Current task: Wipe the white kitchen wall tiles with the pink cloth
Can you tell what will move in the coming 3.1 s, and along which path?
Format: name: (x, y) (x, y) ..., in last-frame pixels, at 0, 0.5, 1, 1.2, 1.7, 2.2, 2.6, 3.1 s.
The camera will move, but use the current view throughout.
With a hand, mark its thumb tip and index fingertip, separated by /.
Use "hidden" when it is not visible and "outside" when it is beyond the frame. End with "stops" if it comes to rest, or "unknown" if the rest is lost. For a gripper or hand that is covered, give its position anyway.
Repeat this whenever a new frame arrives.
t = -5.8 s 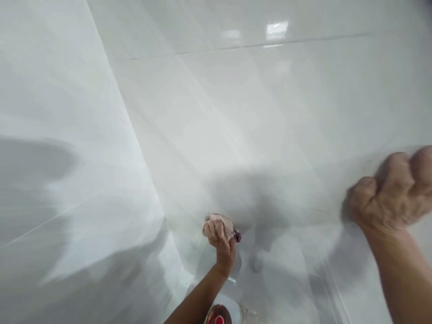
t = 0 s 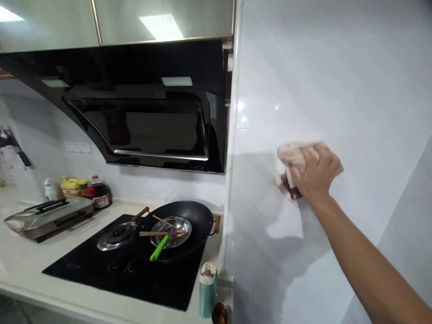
pink cloth: (300, 166) (242, 188) (239, 157) (270, 126) (368, 170) (268, 121) (404, 93) (340, 238)
right hand: (293, 166)/(301, 152) (233, 198)/(232, 189) (232, 162)/(228, 149) (261, 128)/(266, 109) (358, 166)/(386, 153) (262, 125)/(262, 106) (398, 90)/(427, 65) (332, 236)/(347, 229)

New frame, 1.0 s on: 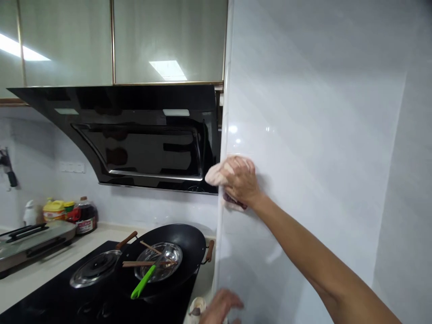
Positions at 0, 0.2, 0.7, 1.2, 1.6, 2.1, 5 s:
pink cloth: (231, 178) (258, 150) (350, 190) (255, 146) (363, 125) (338, 263) outside
left hand: (235, 303)/(235, 289) (239, 229)/(246, 215) (250, 196)/(252, 179) (250, 195)/(253, 178) (251, 195)/(253, 178) (251, 195)/(253, 178) outside
right hand: (225, 183)/(221, 171) (250, 152)/(252, 136) (340, 186)/(361, 175) (251, 149)/(249, 134) (358, 123)/(375, 106) (330, 261)/(344, 253) outside

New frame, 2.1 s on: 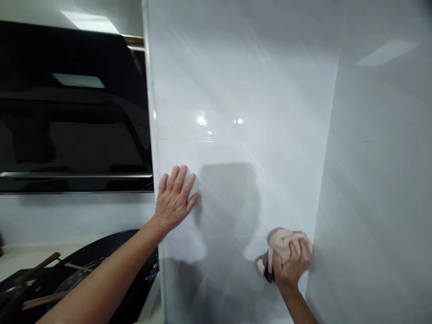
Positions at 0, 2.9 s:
pink cloth: (282, 251) outside
left hand: (195, 194)/(194, 174) outside
right hand: (276, 250)/(287, 241) outside

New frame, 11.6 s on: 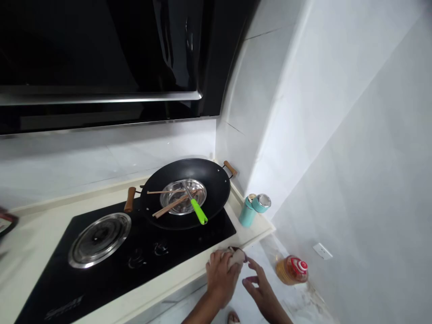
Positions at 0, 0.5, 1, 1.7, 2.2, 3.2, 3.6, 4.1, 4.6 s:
pink cloth: (234, 257) (256, 236) (246, 243) (214, 238) (213, 231) (189, 245) (185, 267) (93, 302) (147, 225)
left hand: (234, 264)/(234, 257) (257, 251)/(250, 232) (236, 264)/(242, 245) (211, 264)/(210, 250) outside outside outside outside outside
right hand: (246, 280)/(247, 260) (264, 228)/(260, 224) (245, 245)/(245, 236) (222, 243)/(218, 226) (204, 232)/(212, 226) (188, 260)/(182, 248) (181, 282)/(182, 263) (90, 307)/(90, 292) (145, 227)/(153, 216)

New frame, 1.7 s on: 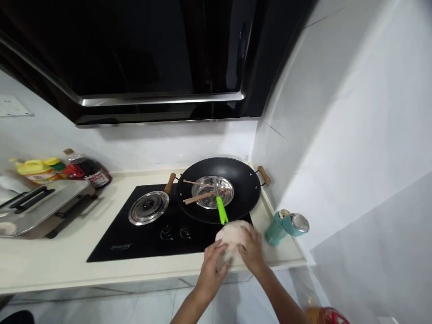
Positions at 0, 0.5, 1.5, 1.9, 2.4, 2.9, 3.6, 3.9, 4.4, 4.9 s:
pink cloth: (234, 239) (234, 233) (209, 236) (202, 256) (137, 250) (180, 207) (177, 217) (186, 216) (152, 231) (159, 263)
left hand: (224, 264)/(226, 250) (131, 292)/(134, 279) (113, 281)/(117, 271) (98, 269)/(97, 264) (95, 261)/(97, 260) (95, 262)/(97, 260) outside (82, 265)/(85, 259) (108, 254)/(108, 249) (106, 254)/(108, 250)
right hand: (240, 248)/(240, 230) (225, 230)/(234, 227) (206, 250)/(203, 237) (197, 267)/(200, 251) (135, 252)/(137, 242) (178, 207)/(185, 201) (174, 219)/(181, 210) (182, 217)/(191, 210) (145, 234)/(153, 221) (150, 278)/(155, 264)

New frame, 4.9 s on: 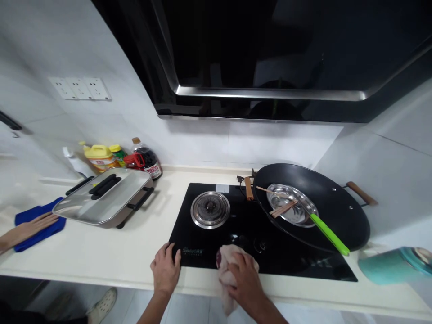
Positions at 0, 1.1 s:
pink cloth: (233, 272) (321, 271)
right hand: (228, 289)/(227, 271) (319, 277)/(316, 260)

